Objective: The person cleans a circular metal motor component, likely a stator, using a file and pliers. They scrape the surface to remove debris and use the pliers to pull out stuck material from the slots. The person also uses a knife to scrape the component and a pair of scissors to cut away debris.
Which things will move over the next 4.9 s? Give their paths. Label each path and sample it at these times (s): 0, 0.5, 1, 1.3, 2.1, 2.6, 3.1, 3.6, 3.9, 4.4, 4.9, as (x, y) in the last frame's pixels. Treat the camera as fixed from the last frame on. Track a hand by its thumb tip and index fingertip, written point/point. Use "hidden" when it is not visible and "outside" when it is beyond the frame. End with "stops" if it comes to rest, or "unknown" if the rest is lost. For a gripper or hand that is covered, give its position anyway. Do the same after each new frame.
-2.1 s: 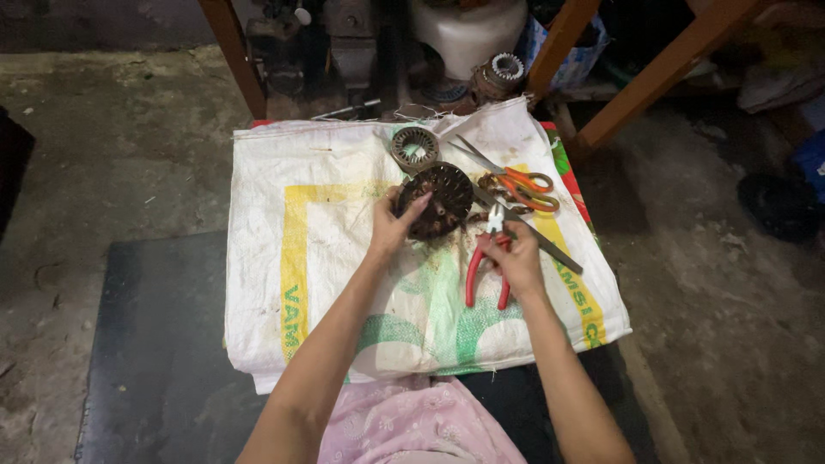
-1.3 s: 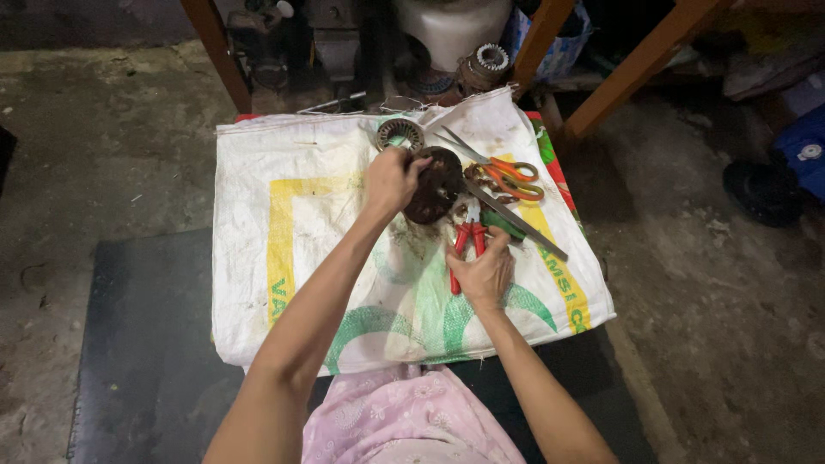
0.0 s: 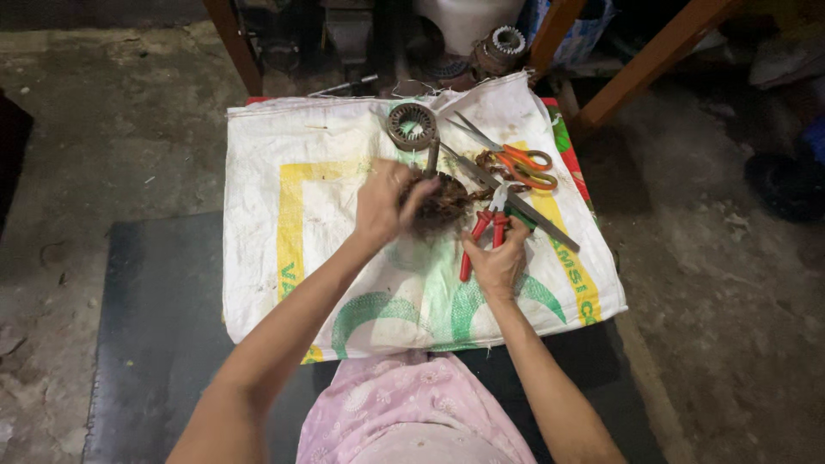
red-handled pliers: (490, 224) (496, 227) (497, 224) (500, 224) (499, 225) (489, 212) (496, 206) (489, 186) (488, 177) (493, 173) (494, 184)
left hand: (437, 197)/(416, 173) (443, 149)/(444, 151) (446, 163)/(442, 154) (456, 224)/(419, 159) (401, 172)/(401, 178) (405, 167)/(400, 180) (409, 165)/(403, 178) stops
right hand: (464, 233)/(508, 216) (467, 235)/(493, 222) (467, 233)/(496, 221) (471, 233)/(496, 222) (484, 246)/(496, 222) (484, 251)/(476, 229) (520, 233)/(503, 204) (522, 196)/(512, 191) (511, 190)/(511, 191) (511, 193)/(511, 192) (502, 212)/(516, 193)

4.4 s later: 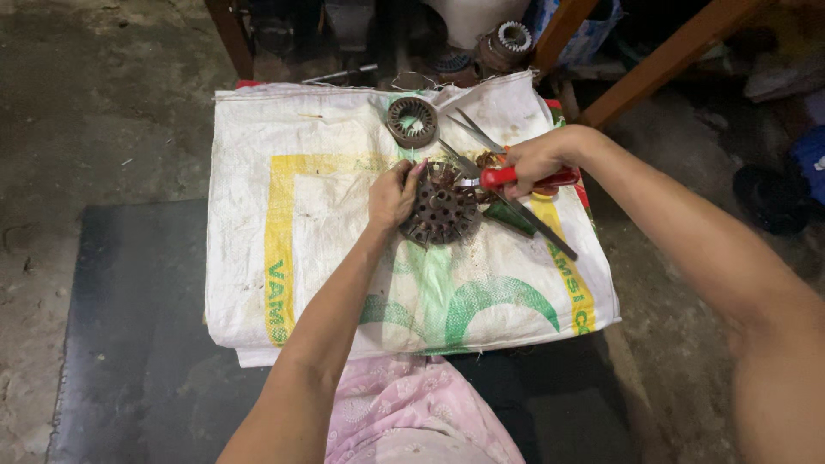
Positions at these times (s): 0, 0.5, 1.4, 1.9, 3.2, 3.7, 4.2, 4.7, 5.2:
red-handled pliers: (503, 177) (503, 187) (506, 192) (506, 177) (494, 172) (501, 173) (499, 189) (500, 196) (499, 203)
right hand: (520, 199)/(521, 197) (510, 217)/(524, 197) (519, 212)/(526, 199) (525, 196)/(533, 188) (520, 178)/(524, 172) (527, 197)/(514, 166) (525, 210)/(530, 196) (535, 212)/(526, 196) (532, 216)/(527, 202)

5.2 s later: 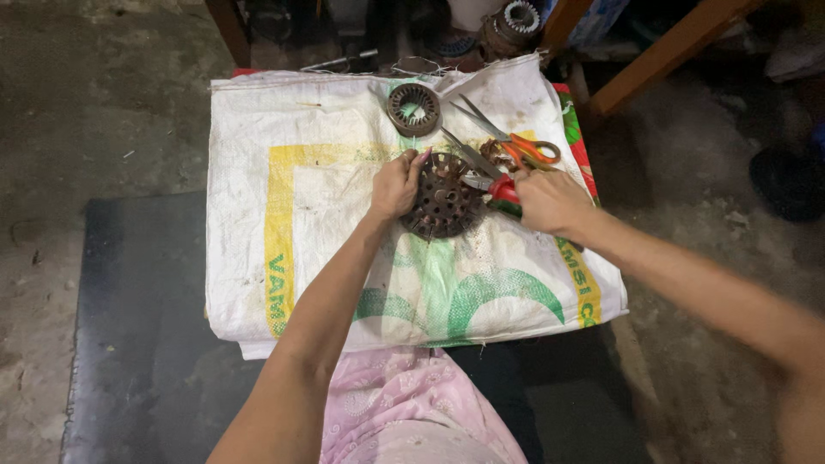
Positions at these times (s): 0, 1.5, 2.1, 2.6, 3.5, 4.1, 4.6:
red-handled pliers: (503, 189) (503, 194) (508, 186) (522, 171) (508, 174) (520, 189) (521, 197)
left hand: (423, 152)/(419, 160) (424, 152)/(419, 163) (417, 154)/(411, 165) (418, 157)/(413, 163) (431, 157)/(419, 164) (439, 148)/(425, 161) (449, 143)/(431, 161)
right hand: (538, 203)/(532, 188) (521, 205)/(524, 186) (547, 204)/(541, 193) (576, 178)/(555, 180) (541, 182)/(529, 175) (544, 218)/(550, 212) (541, 231)/(527, 215)

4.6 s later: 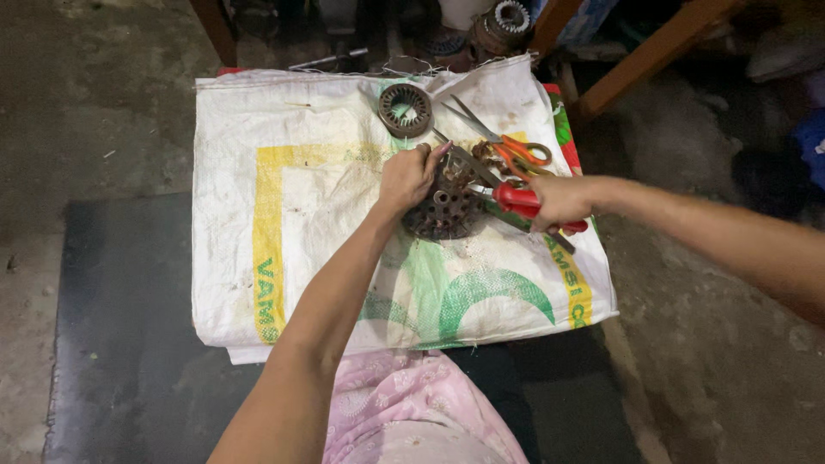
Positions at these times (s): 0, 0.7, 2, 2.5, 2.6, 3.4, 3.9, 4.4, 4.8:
red-handled pliers: (516, 200) (509, 209) (513, 200) (514, 195) (512, 191) (507, 180) (511, 191) (508, 200) (505, 201)
right hand: (536, 234)/(522, 217) (536, 233)/(535, 216) (549, 226)/(547, 208) (562, 214)/(563, 211) (552, 209)/(556, 207) (530, 199)/(523, 186) (536, 228)/(537, 212) (538, 225)/(527, 216) (533, 230)/(532, 218)

